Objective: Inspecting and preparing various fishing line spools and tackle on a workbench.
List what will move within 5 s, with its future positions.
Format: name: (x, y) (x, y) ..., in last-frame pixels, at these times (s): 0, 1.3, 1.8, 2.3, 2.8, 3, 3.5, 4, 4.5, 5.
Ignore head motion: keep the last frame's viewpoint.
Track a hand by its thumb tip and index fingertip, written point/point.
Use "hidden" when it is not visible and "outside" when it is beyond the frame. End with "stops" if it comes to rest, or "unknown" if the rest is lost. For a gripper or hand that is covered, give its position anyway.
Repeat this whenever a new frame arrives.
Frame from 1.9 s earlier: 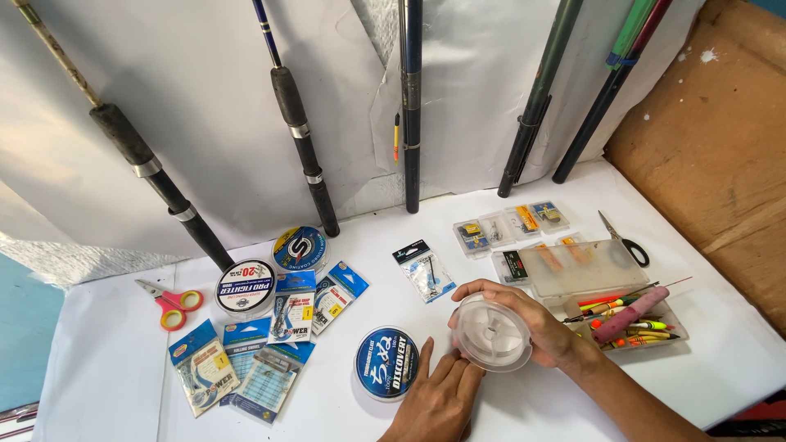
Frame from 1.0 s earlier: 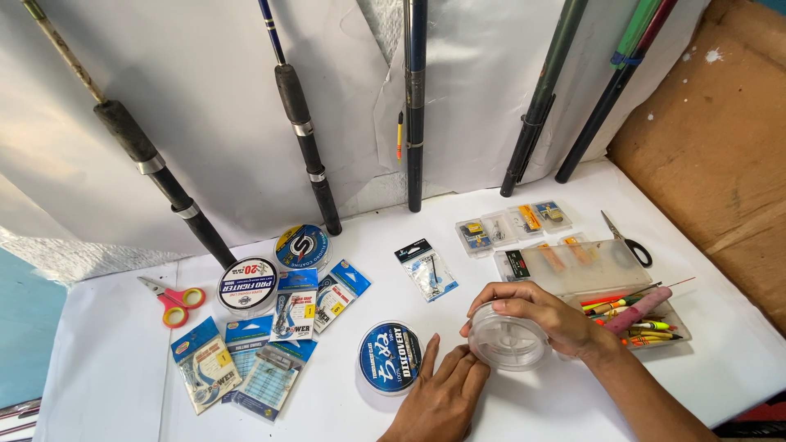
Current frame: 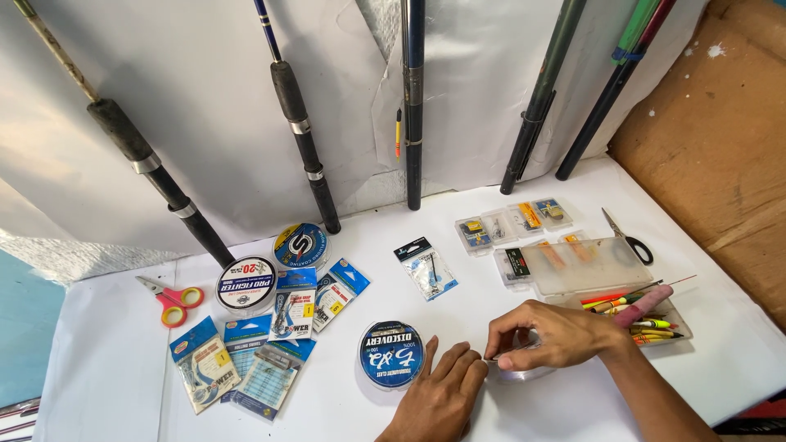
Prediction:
clear line spool with white Pro Fighter label: (524, 354) (490, 318) (481, 308) (475, 311) (474, 320) (476, 322) (500, 333) (528, 344) (540, 344) (525, 349)
left hand: (468, 379)/(481, 370) (453, 373)/(466, 341) (459, 377)/(476, 370) (481, 384)/(483, 362) (479, 379)/(483, 366) (468, 378)/(483, 362) (460, 382)/(475, 359) (458, 384)/(477, 366) (459, 383)/(475, 371) (453, 389)/(475, 371)
right hand: (501, 365)/(495, 365) (465, 333)/(464, 292) (470, 316)/(475, 278) (470, 314)/(472, 281) (489, 295)/(467, 284) (489, 286)/(457, 287) (490, 293)/(466, 305) (505, 318)/(487, 335) (515, 323)/(499, 339) (492, 353)/(487, 349)

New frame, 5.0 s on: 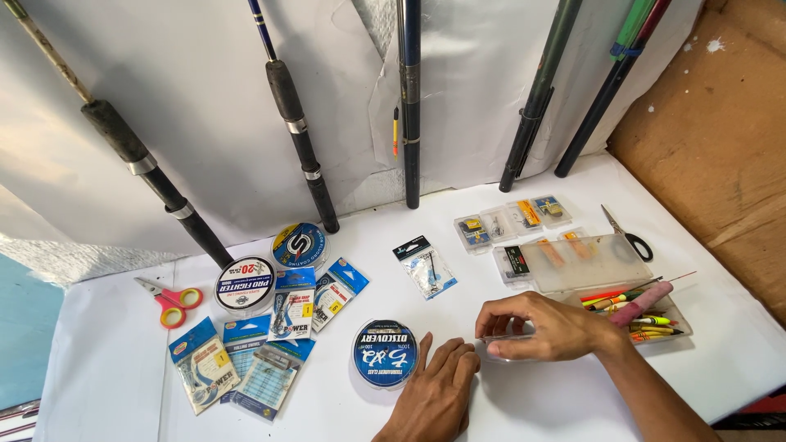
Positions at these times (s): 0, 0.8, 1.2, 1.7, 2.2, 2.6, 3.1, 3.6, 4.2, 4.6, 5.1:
clear line spool with white Pro Fighter label: (522, 345) (503, 331) (495, 323) (483, 314) (478, 312) (492, 311) (482, 323) (488, 324) (507, 333) (521, 335) (531, 345)
left hand: (450, 385)/(473, 368) (452, 382)/(471, 368) (453, 388)/(473, 370) (459, 391)/(478, 375) (463, 385)/(480, 375) (476, 389)/(487, 379) (468, 379)/(480, 369) (461, 391)/(484, 359) (465, 387)/(480, 369) (469, 384)/(481, 366) (473, 381)/(484, 365)
right hand: (489, 350)/(484, 346) (482, 354)/(469, 329) (472, 350)/(462, 311) (465, 325)/(464, 287) (476, 314)/(466, 289) (493, 315)/(487, 280) (499, 295)/(470, 290) (496, 286)/(462, 300) (496, 300)/(463, 313) (507, 311)/(477, 326) (509, 327)/(487, 344)

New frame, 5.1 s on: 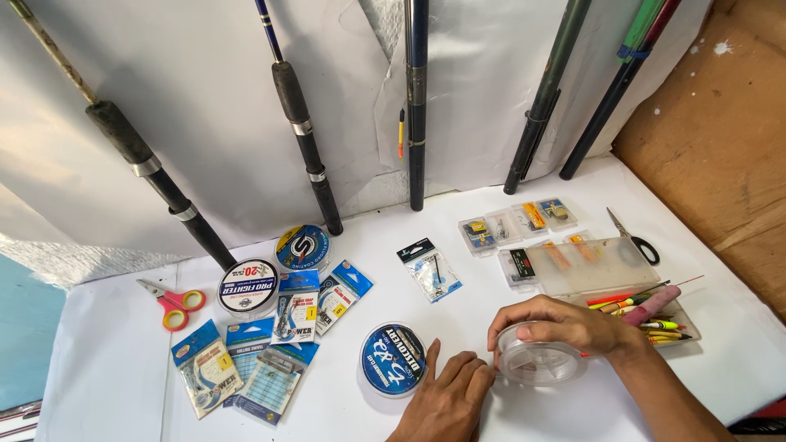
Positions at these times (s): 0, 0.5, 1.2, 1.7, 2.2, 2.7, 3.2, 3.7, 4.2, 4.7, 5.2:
clear line spool with white Pro Fighter label: (539, 355) (540, 363) (517, 345) (507, 331) (499, 317) (490, 318) (491, 318) (482, 331) (496, 334) (518, 345) (536, 355)
blue Discovery fishing line spool: (393, 359) (394, 361) (392, 360) (393, 358) (396, 358) (398, 355) (409, 352) (411, 354) (408, 354) stops
left hand: (478, 390)/(490, 373) (481, 392)/(488, 378) (471, 386)/(483, 376) (460, 385)/(479, 376) (461, 387)/(481, 380) (468, 390)/(484, 386) (477, 397)/(495, 386) (478, 399)/(496, 391) (471, 395)/(494, 391) (474, 399)/(491, 387) (472, 396)/(492, 381)
right hand: (517, 336)/(494, 353) (526, 378)/(502, 371) (506, 373)/(486, 346) (487, 354)/(477, 310) (478, 329)/(479, 287) (474, 328)/(481, 285) (490, 320)/(487, 284) (498, 301)/(473, 296) (501, 292)/(468, 302) (503, 309)/(475, 327) (515, 338)/(494, 354)

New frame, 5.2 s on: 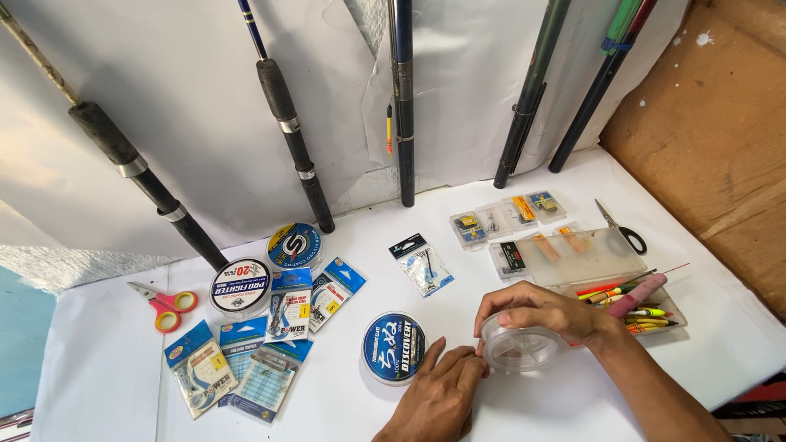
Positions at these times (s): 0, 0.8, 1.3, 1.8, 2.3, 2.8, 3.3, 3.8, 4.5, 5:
clear line spool with white Pro Fighter label: (521, 340) (522, 350) (499, 333) (489, 317) (487, 301) (480, 298) (472, 304) (465, 314) (466, 313) (471, 317)
blue Discovery fishing line spool: (394, 347) (382, 351) (376, 349) (376, 346) (377, 345) (382, 345) (387, 347) (393, 345) (399, 340) (399, 337)
left hand: (462, 383)/(481, 368) (456, 374)/(475, 366) (443, 382)/(465, 360) (440, 365)/(460, 350) (440, 360)/(457, 341) (442, 375)/(469, 351) (458, 373)/(473, 369) (469, 378)/(479, 376) (462, 372)/(482, 360) (457, 373)/(481, 353)
right hand: (500, 324)/(481, 340) (507, 363)/(496, 358) (483, 359)/(469, 336) (468, 341)/(461, 303) (467, 313)/(465, 273) (457, 312)/(471, 267) (463, 312)/(469, 269) (469, 312)/(456, 282) (485, 287)/(446, 288) (482, 283)/(439, 295)

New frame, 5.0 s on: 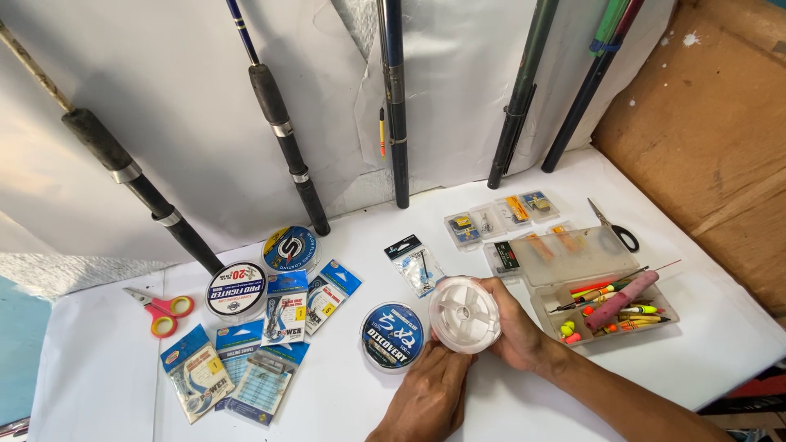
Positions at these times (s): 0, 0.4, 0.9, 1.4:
clear line spool with white Pro Fighter label: (464, 316) (475, 316) (484, 311) (495, 316)
right hand: (474, 282)/(433, 294) (477, 278)/(441, 298) (487, 272)/(450, 291) (487, 280)/(456, 302)

